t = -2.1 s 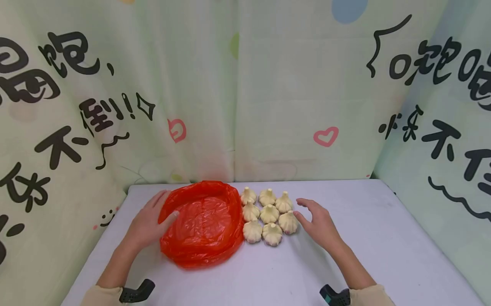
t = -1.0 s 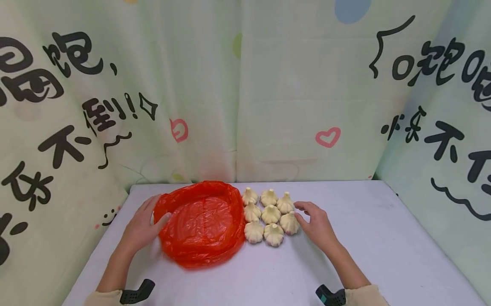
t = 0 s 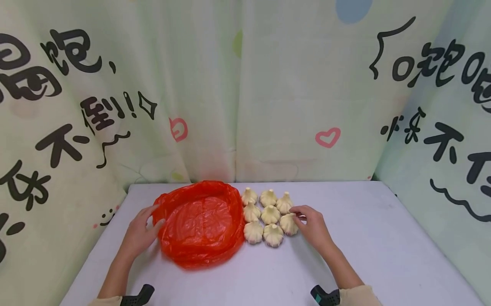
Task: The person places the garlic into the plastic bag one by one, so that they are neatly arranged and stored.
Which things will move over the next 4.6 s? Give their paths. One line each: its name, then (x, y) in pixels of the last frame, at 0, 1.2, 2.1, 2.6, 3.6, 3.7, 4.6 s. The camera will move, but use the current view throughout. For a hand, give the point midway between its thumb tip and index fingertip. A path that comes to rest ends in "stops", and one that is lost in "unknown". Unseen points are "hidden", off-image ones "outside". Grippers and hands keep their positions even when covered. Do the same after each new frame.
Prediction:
white garlic bulb: (289, 224) (292, 215) (271, 204) (261, 205) (240, 205) (237, 206) (226, 210)
right hand: (298, 213) (302, 208) (281, 197) (271, 197) (248, 196) (246, 196) (234, 201)

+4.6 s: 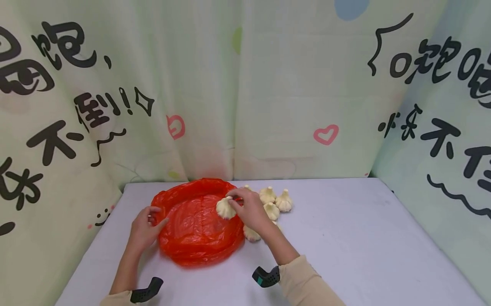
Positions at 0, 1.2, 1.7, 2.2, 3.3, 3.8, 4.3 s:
white garlic bulb: (226, 208) (220, 220) stops
right hand: (234, 198) (227, 210) (230, 212) (231, 213) (237, 207) (253, 206) (265, 207)

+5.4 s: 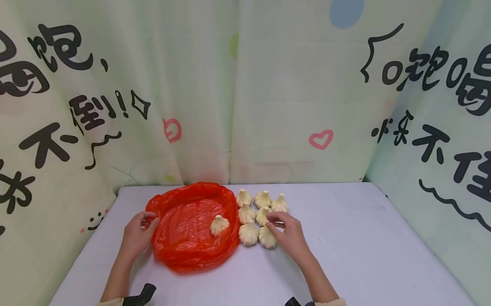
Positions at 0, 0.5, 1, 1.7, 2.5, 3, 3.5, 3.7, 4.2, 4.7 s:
white garlic bulb: (267, 236) (267, 237) (267, 236) (268, 237) (270, 232) (269, 228) (267, 223) (266, 222) (262, 218) (258, 216)
right hand: (273, 220) (274, 225) (274, 226) (275, 226) (277, 221) (277, 217) (275, 212) (273, 211) (269, 207) (265, 205)

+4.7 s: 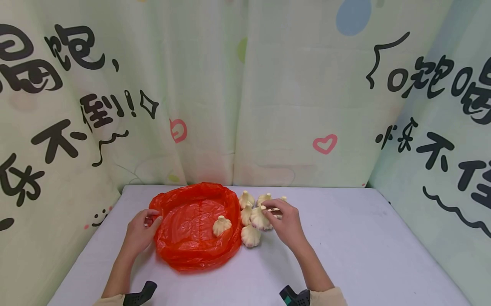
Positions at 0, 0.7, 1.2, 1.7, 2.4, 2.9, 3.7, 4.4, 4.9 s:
white garlic bulb: (260, 218) (256, 215) (251, 214) (249, 213) (245, 212) (241, 211) (237, 210) (234, 209) (231, 208)
right hand: (268, 207) (264, 205) (260, 203) (256, 201) (252, 200) (249, 199) (245, 198) (241, 197) (239, 197)

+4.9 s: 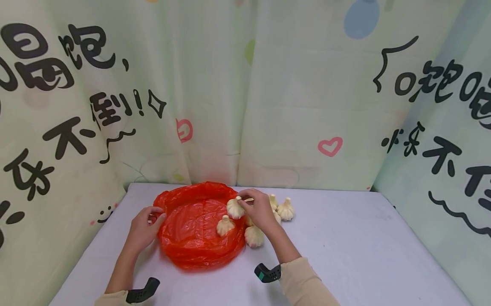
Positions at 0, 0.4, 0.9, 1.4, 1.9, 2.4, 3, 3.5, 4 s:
white garlic bulb: (236, 208) (233, 208) (231, 208) (229, 208) (228, 208) (230, 209) (230, 211) (225, 208) (224, 209)
right hand: (244, 198) (242, 197) (239, 198) (238, 198) (236, 198) (237, 199) (237, 201) (234, 198) (232, 199)

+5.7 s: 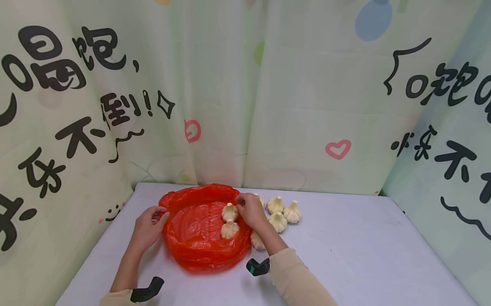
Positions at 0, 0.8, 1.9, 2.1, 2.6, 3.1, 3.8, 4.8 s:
white garlic bulb: (258, 241) (258, 241) (258, 241) (258, 241) (259, 239) (260, 238) (261, 236) (250, 225)
right hand: (243, 202) (252, 203) (272, 227) (271, 226) (269, 228) (268, 226) (270, 225) (258, 214)

